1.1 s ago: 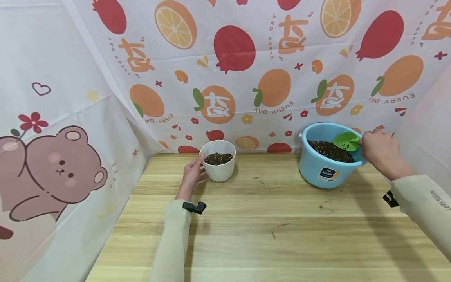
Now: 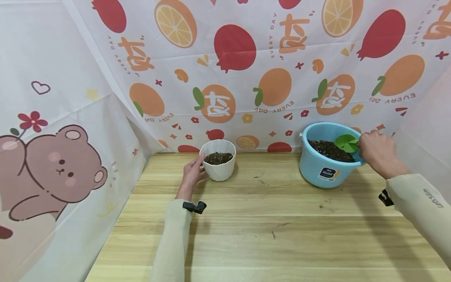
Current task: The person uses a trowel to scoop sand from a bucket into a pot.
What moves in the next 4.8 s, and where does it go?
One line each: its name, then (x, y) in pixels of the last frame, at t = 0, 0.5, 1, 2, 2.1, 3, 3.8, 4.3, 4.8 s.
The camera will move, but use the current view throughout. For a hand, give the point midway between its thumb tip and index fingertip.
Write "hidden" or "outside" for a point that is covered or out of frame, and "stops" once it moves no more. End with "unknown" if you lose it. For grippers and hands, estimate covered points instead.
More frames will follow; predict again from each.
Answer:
green trowel with wooden handle: (350, 143) (347, 143) (346, 143) (343, 144) (343, 143) (342, 144) stops
right hand: (356, 145) (350, 144) (349, 145) (346, 144) (345, 144) (343, 146) (341, 147) stops

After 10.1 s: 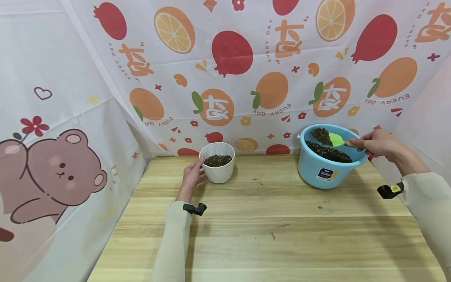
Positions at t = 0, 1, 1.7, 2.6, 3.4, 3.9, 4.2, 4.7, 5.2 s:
green trowel with wooden handle: (338, 140) (332, 139) (321, 138) (303, 136) (280, 136) (268, 137) (261, 139) (252, 142) (242, 145)
right hand: (340, 147) (336, 146) (326, 144) (309, 141) (283, 139) (269, 140) (262, 142) (253, 144) (242, 147)

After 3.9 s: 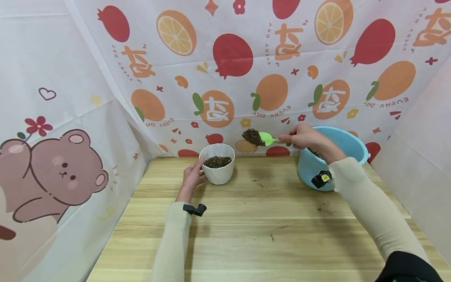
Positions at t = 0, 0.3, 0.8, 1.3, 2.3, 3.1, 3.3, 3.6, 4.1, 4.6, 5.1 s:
green trowel with wooden handle: (268, 139) (260, 141) (252, 143) (242, 146) (230, 151) (227, 154) (226, 155) stops
right hand: (269, 142) (262, 143) (253, 145) (242, 148) (231, 154) (225, 156) (224, 157) stops

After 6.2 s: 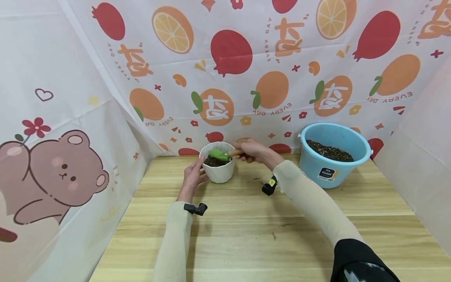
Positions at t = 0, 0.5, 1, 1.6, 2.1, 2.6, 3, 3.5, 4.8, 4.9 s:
green trowel with wooden handle: (223, 156) (224, 152) (228, 151) (234, 147) (251, 139) (276, 134) (291, 133) (312, 131) (334, 141) (334, 142)
right hand: (221, 147) (222, 147) (229, 150) (234, 148) (252, 140) (279, 135) (295, 134) (318, 134) (336, 142) (336, 143)

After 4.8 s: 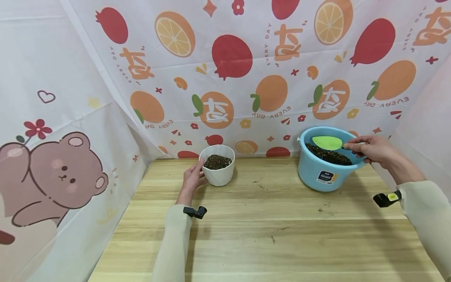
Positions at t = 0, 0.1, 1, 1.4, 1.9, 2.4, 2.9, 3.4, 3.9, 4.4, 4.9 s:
green trowel with wooden handle: (333, 143) (333, 145) (331, 153) (331, 153) (329, 152) (329, 152) (329, 152) (328, 152) (328, 152) (331, 151) (333, 152)
right hand: (335, 145) (335, 146) (332, 152) (331, 152) (329, 152) (329, 152) (330, 153) (332, 154) (335, 155) (337, 154) (340, 153)

